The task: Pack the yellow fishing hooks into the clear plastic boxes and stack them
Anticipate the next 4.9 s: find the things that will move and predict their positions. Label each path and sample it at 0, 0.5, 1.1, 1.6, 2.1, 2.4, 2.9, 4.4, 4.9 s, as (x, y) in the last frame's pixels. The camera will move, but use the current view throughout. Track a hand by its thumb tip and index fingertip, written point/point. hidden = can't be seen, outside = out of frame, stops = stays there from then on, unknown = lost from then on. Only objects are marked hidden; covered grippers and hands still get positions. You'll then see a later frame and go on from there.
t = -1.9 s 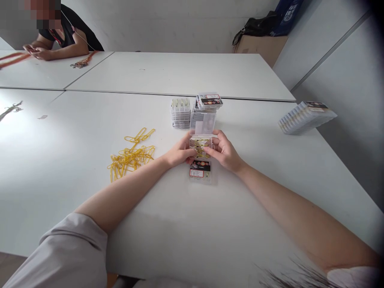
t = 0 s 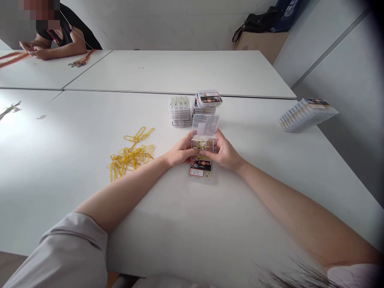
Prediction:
left hand: (201, 154)/(204, 136) (200, 150)/(201, 130) (200, 148)/(199, 129) (204, 151)/(202, 128) (204, 150)/(201, 128) (205, 150)/(201, 127) (205, 155)/(203, 131) stops
right hand: (199, 153)/(201, 134) (203, 145)/(203, 133) (201, 151)/(203, 133) (199, 152)/(201, 133) (201, 150)/(201, 133) (202, 149)/(201, 133) (202, 151)/(199, 135) stops

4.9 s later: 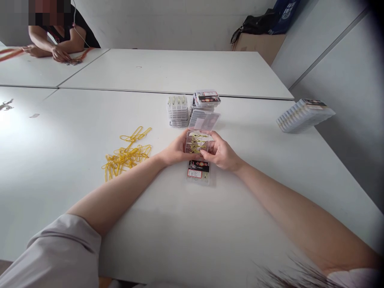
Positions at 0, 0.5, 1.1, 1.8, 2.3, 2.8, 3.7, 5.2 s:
left hand: (202, 158)/(202, 132) (202, 158)/(201, 133) (203, 153)/(200, 135) (202, 150)/(200, 133) (199, 150)/(200, 132) (196, 147)/(200, 134) (204, 152)/(200, 131) (202, 149)/(199, 132)

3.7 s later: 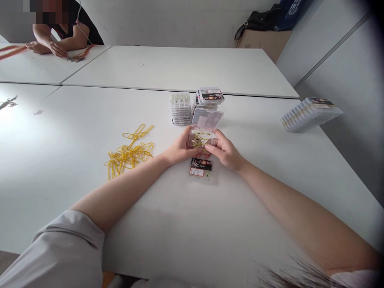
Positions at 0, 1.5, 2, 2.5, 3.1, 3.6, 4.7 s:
clear plastic box of yellow fishing hooks: (203, 138) (203, 138) (203, 138) (203, 138) (203, 138) (203, 138) (197, 130)
left hand: (207, 151)/(203, 129) (205, 147)/(201, 130) (206, 148)/(202, 129) (205, 150)/(204, 129) (196, 144)/(202, 129) (196, 146)/(203, 131) (191, 137)/(199, 134)
right hand: (203, 146)/(201, 131) (207, 148)/(200, 131) (204, 147)/(201, 131) (200, 149)/(201, 131) (200, 149)/(202, 132) (200, 149)/(201, 131) (209, 137)/(206, 137)

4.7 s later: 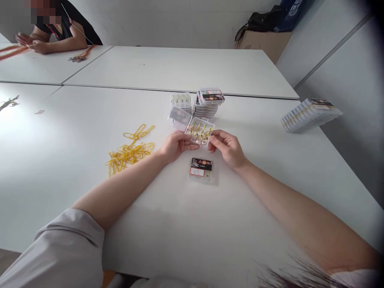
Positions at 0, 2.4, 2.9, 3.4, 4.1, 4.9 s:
clear plastic box of yellow fishing hooks: (197, 130) (197, 134) (197, 133) (199, 133) (199, 136) (201, 140)
left hand: (191, 137)/(199, 134) (194, 145)/(203, 141) (195, 144)/(202, 144) (195, 144)/(202, 145) (197, 147)/(204, 147) (197, 130)/(206, 147)

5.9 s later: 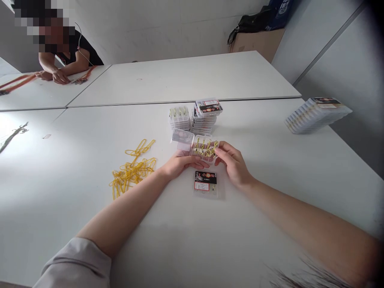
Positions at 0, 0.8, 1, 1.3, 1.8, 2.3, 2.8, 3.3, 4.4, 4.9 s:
clear plastic box of yellow fishing hooks: (202, 147) (201, 150) (203, 155) (203, 148) (209, 150) (207, 152) stops
left hand: (202, 158)/(206, 161) (203, 159)/(204, 159) (202, 162)/(205, 159) (198, 147)/(197, 138) (205, 158)/(206, 140) (202, 164)/(207, 143) (200, 162)/(207, 145) (199, 166)/(208, 145) (203, 163)/(209, 146) (201, 164)/(207, 145)
right hand: (214, 148)/(209, 149) (213, 150)/(210, 149) (212, 149)/(209, 149) (208, 150)/(212, 143) (206, 153)/(210, 144) (205, 156)/(208, 147) (200, 162)/(203, 147) stops

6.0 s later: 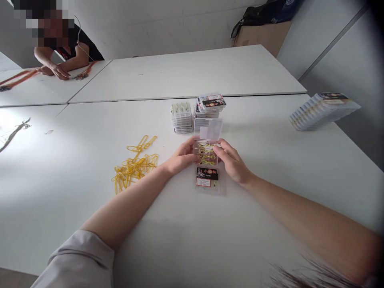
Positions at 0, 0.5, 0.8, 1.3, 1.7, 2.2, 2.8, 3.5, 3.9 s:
clear plastic box of yellow fishing hooks: (207, 149) (206, 147) (206, 147) (208, 151) (208, 157) (202, 146) stops
left hand: (202, 159)/(208, 140) (201, 156)/(204, 139) (201, 158)/(205, 141) (203, 162)/(209, 144) (202, 147)/(209, 148) (194, 135)/(199, 142) (186, 139)/(197, 148) (197, 138)/(200, 148) (200, 140)/(201, 148)
right hand: (212, 145)/(205, 143) (207, 155)/(205, 144) (205, 156)/(204, 144) (207, 152)/(203, 145) (208, 149)/(203, 151) (210, 155)/(202, 154) (212, 151)/(213, 161) (215, 144)/(214, 153) (207, 150)/(214, 153)

